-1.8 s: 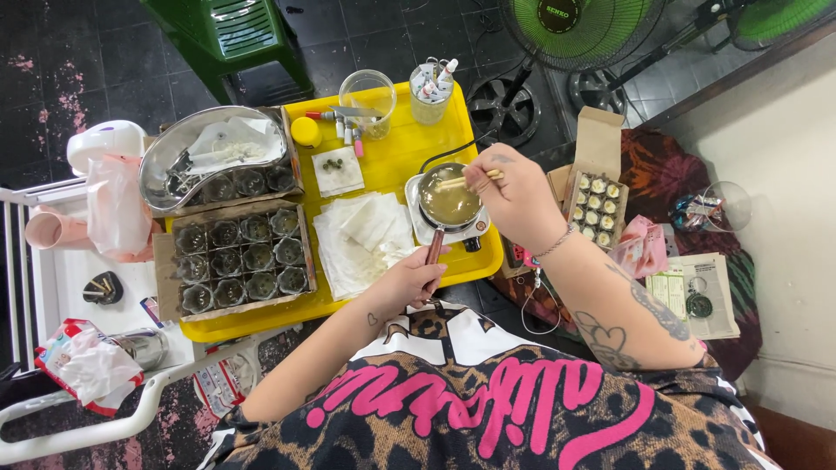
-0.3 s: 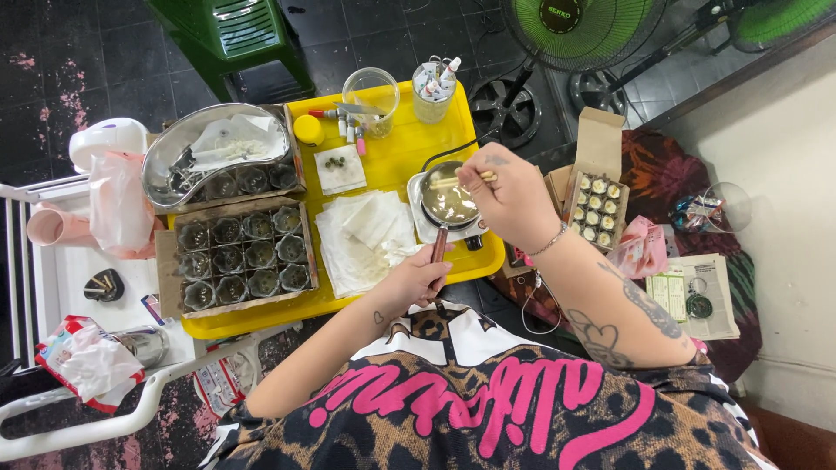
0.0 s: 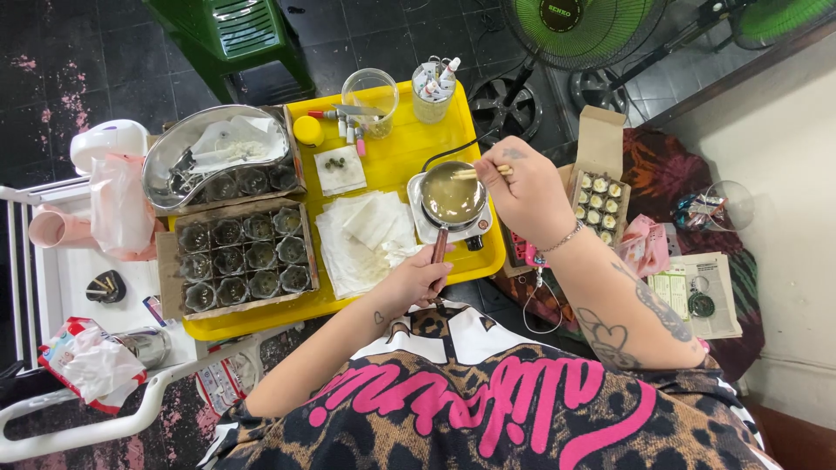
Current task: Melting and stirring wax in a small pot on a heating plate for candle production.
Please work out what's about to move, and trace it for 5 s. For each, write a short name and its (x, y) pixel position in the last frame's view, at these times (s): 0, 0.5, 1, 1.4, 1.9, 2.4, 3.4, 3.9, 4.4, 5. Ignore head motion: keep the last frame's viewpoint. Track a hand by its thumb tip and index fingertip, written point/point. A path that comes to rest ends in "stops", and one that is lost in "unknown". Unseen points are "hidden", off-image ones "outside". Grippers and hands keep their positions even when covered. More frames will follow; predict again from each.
pair of wooden chopsticks: (478, 174) (512, 197) (500, 208) (505, 214) (499, 199) (509, 204) (509, 204) (495, 215) (512, 202) (507, 212)
right hand: (479, 165)/(485, 168) (530, 186)/(530, 201) (506, 208)/(507, 212) (517, 207)/(515, 214) (506, 201)/(505, 210) (525, 193)/(517, 205) (535, 203)/(532, 215) (514, 210)/(510, 219) (547, 188)/(532, 198) (515, 205)/(515, 213)

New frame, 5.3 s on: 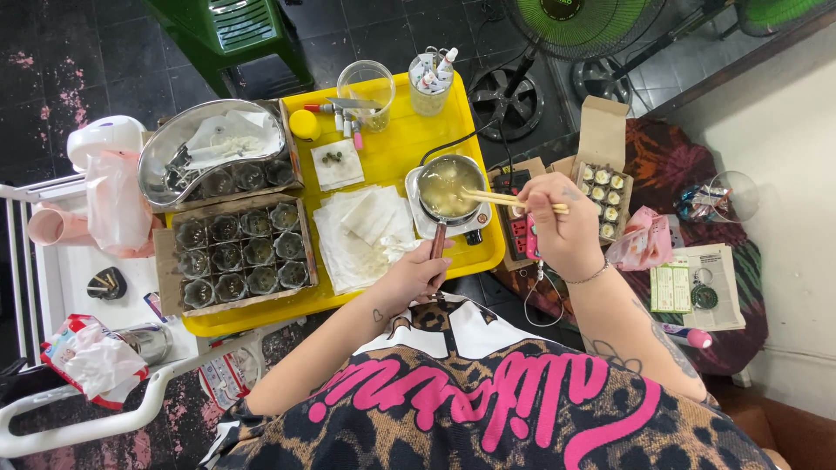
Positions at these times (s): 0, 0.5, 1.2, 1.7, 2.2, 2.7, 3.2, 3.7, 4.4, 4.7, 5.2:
pair of wooden chopsticks: (511, 201) (493, 211) (509, 189) (480, 217) (506, 210) (501, 216) (521, 208) (512, 205) (518, 205) (506, 196) (530, 202)
right hand: (532, 191)/(527, 203) (500, 204)/(499, 209) (532, 177)/(523, 186) (495, 217)/(490, 221) (540, 196)/(526, 208) (516, 211)/(514, 223) (545, 196)/(537, 210) (531, 199)/(522, 208) (549, 190)/(536, 203) (522, 195)/(521, 204) (563, 185)/(549, 200)

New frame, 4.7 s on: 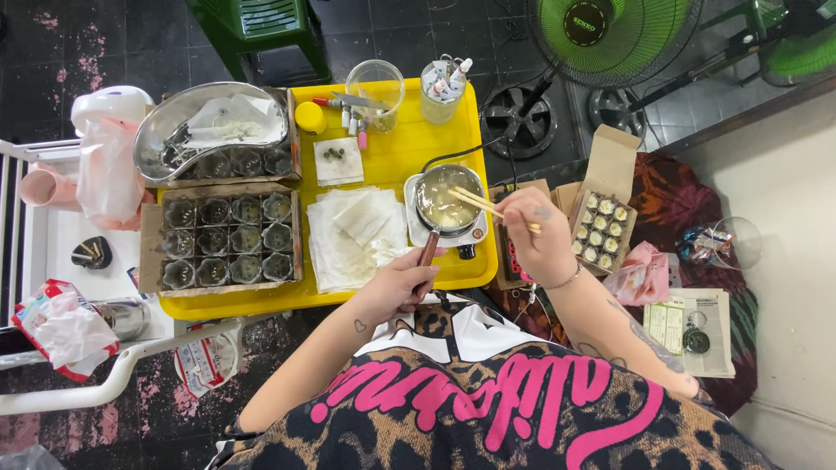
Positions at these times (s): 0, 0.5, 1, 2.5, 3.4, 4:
pair of wooden chopsticks: (492, 209) (514, 218) (497, 214) (461, 235) (487, 229) (495, 200)
right hand: (508, 210)/(506, 219) (548, 206)/(534, 219) (511, 204)/(504, 212) (469, 237)/(469, 243) (498, 234)/(498, 239) (498, 192)/(499, 197)

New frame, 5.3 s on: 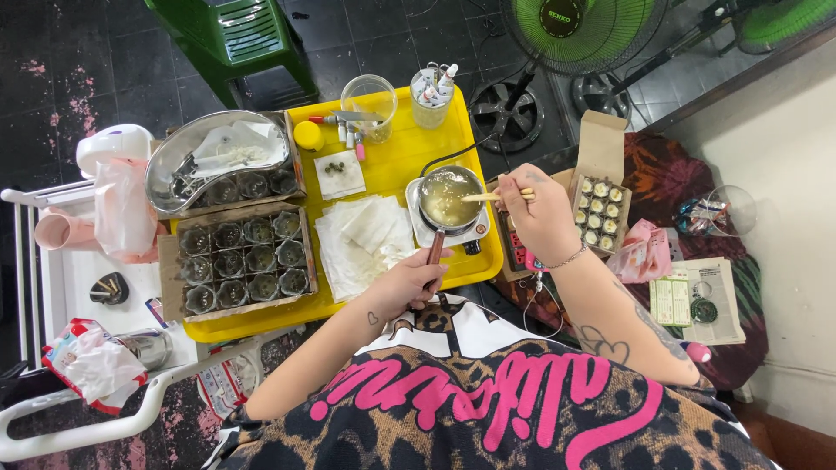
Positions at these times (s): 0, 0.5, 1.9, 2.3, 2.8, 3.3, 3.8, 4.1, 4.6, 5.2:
pair of wooden chopsticks: (496, 196) (502, 208) (500, 205) (473, 228) (508, 204) (501, 208) (511, 222) (493, 218) (499, 202) (512, 201)
right hand: (504, 180)/(498, 195) (515, 195)/(509, 207) (514, 191)/(511, 205) (482, 247)/(486, 247) (530, 192)/(526, 208) (515, 197)/(516, 214) (533, 214)/(529, 227) (505, 209)/(503, 218) (514, 190)/(507, 204) (531, 190)/(526, 203)

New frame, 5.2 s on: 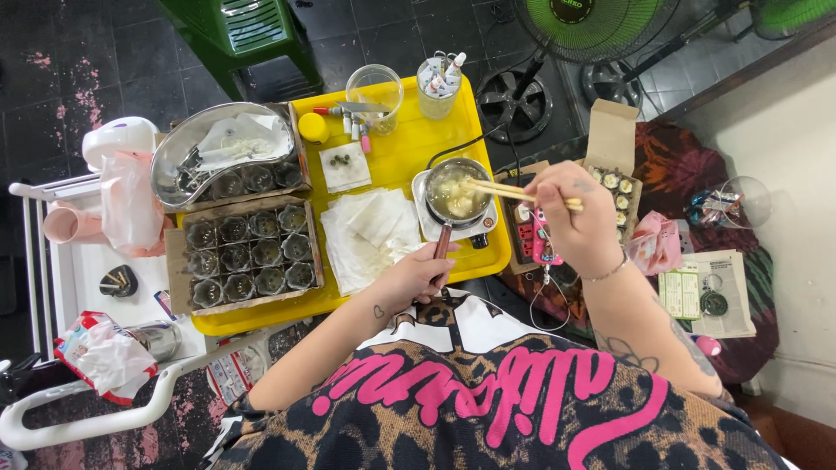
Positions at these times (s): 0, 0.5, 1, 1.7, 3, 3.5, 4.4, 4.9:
pair of wooden chopsticks: (521, 195) (501, 196) (511, 208) (495, 200) (507, 195) (480, 201) (506, 191) (500, 196)
right hand: (541, 184)/(536, 197) (511, 186)/(508, 193) (535, 201)/(531, 218) (510, 195)/(510, 210) (524, 188)/(524, 201) (483, 201)/(483, 203) (518, 181)/(519, 197) (509, 186)/(507, 196)

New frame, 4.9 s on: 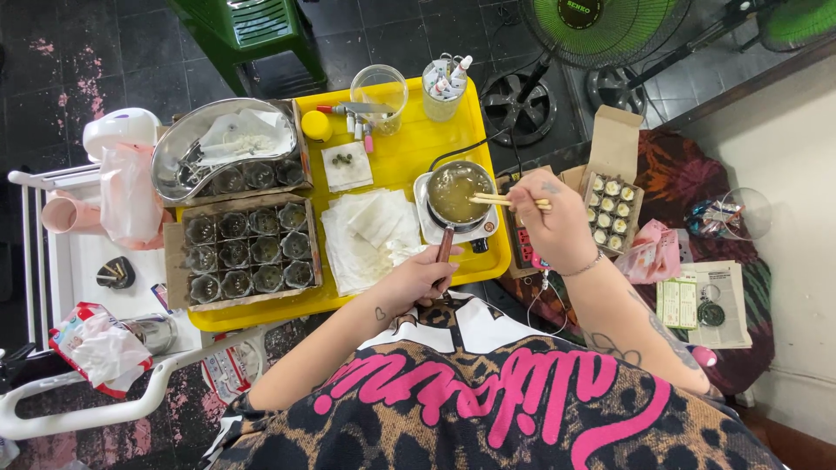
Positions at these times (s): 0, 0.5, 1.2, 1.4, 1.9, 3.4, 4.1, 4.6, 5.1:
pair of wooden chopsticks: (507, 201) (508, 201) (492, 212) (495, 204) (498, 190) (507, 211) (508, 194) (523, 200) (507, 187)
right hand: (516, 191)/(514, 201) (515, 192)/(513, 200) (498, 207)/(497, 209) (501, 196)/(500, 202) (513, 186)/(511, 194) (516, 201)/(514, 211) (515, 178)/(513, 194) (551, 181)/(538, 196) (521, 174)/(515, 188)

